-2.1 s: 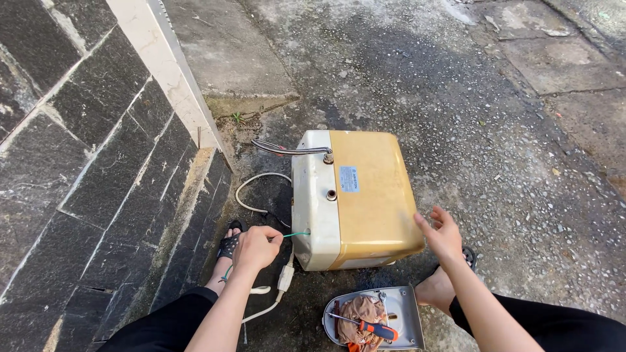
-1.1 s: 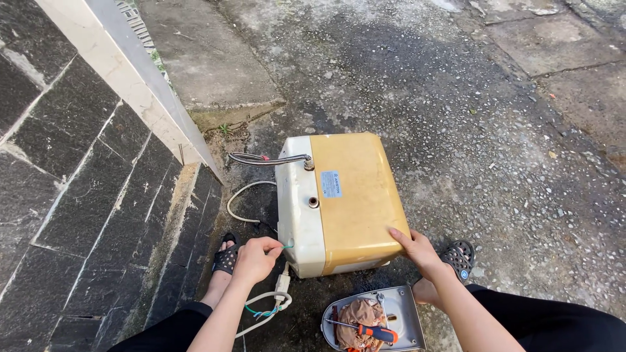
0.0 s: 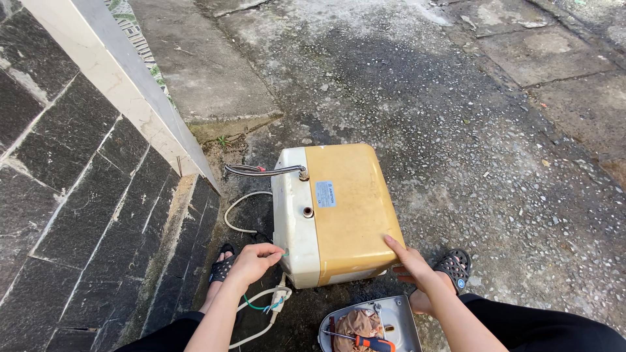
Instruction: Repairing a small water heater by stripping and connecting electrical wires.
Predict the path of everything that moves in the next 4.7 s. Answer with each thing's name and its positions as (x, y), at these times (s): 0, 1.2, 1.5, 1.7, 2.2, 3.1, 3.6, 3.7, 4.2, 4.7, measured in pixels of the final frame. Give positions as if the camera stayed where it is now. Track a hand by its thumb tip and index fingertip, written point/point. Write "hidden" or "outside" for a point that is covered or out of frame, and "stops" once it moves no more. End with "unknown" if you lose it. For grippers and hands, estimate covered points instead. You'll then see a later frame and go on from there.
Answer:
left hand: (279, 255)/(282, 253) (280, 260)/(273, 257) (280, 257)/(271, 259) (274, 261)/(269, 261) (280, 258)/(284, 257) (279, 268)/(279, 255) (289, 282)/(284, 260) (287, 281)/(284, 258) (268, 263)/(266, 258) (266, 257)/(267, 249)

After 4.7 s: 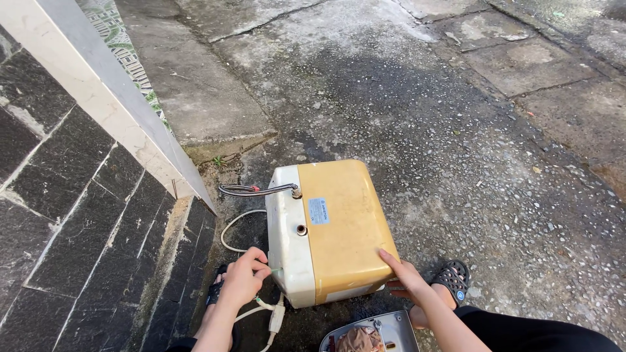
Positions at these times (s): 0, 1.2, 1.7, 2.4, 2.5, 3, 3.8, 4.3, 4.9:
white power cord with inline breaker and colored wire ends: (276, 317) (273, 318) (273, 317) (273, 320) (268, 322) (263, 324) (272, 318) stops
left hand: (263, 273)/(264, 265) (278, 275)/(279, 270) (270, 273)/(277, 270) (273, 274)/(280, 273) (272, 278)/(280, 278) (257, 299)/(259, 278) (254, 278)/(262, 275) (268, 275)/(271, 276) (282, 273)/(285, 269)
right hand: (384, 252)/(388, 265) (383, 250)/(384, 264) (382, 250)/(384, 264) (282, 273)/(284, 270) (281, 275)/(281, 271) (279, 271)/(284, 273) (383, 243)/(391, 254) stops

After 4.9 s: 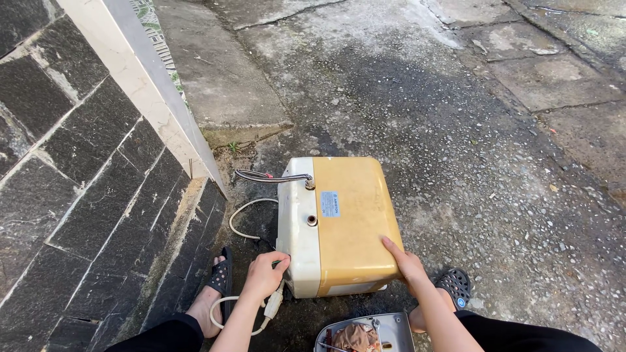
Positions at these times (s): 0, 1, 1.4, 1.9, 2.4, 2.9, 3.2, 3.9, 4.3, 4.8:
white power cord with inline breaker and colored wire ends: (273, 305) (266, 308) (266, 305) (265, 306) (266, 305) (264, 306) (266, 304) (268, 303) (268, 305) (259, 305)
left hand: (284, 264)/(287, 260) (276, 252)/(270, 253) (271, 282)/(271, 269) (265, 265)/(267, 261) (273, 270)/(273, 262) (270, 258)/(273, 256) (277, 262)/(278, 257) (280, 264)/(282, 257) (276, 260)/(274, 258) (278, 258)/(279, 259)
right hand: (387, 241)/(392, 256) (285, 261)/(286, 258) (285, 257)/(286, 257) (315, 250)/(318, 237) (376, 244)/(393, 248) (381, 242)/(389, 251) (397, 241)/(389, 251) (399, 239)/(389, 260) (398, 239)/(387, 258) (400, 240)/(387, 256)

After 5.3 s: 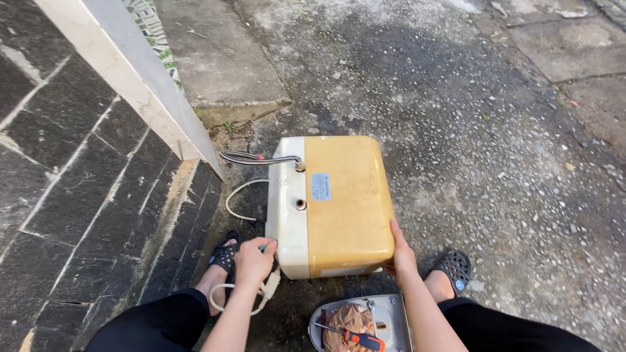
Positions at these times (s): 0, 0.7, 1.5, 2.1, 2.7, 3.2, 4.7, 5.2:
white power cord with inline breaker and colored wire ends: (271, 285) (274, 284) (271, 284) (267, 289) (263, 288) (258, 289) (264, 288) (264, 289)
left hand: (275, 242)/(274, 241) (267, 234)/(275, 246) (271, 249)/(275, 241) (278, 249)/(269, 241) (275, 261)/(274, 253) (266, 251)/(268, 247) (276, 248)/(277, 247) (276, 249)/(281, 243)
right hand: (390, 220)/(389, 244) (386, 219)/(385, 244) (390, 218)/(387, 245) (347, 230)/(352, 221) (280, 248)/(282, 243) (402, 231)/(401, 235) (405, 239)/(395, 254) (405, 243)/(395, 257)

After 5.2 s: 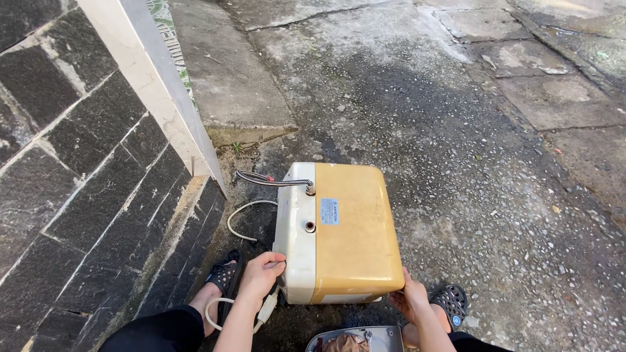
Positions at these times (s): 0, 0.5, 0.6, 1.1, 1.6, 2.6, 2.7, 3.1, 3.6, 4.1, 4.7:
right hand: (405, 267)/(394, 281) (405, 267)/(394, 280) (405, 267)/(395, 280) (406, 266)/(396, 278) (407, 265)/(397, 279) (409, 263)/(397, 274) (409, 264)/(397, 274) (408, 263)/(397, 276) (410, 263)/(398, 271) (411, 265)/(401, 268) (413, 252)/(406, 266)

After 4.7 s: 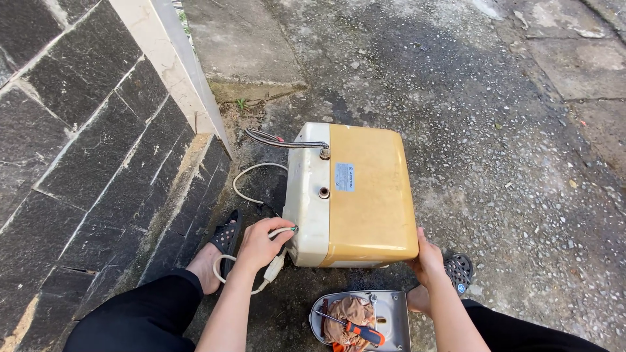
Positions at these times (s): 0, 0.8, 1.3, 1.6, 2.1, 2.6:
right hand: (421, 226)/(412, 240) (420, 226)/(411, 241) (417, 228)/(409, 239) (418, 229)/(410, 241) (416, 229)/(408, 242) (422, 226)/(423, 225)

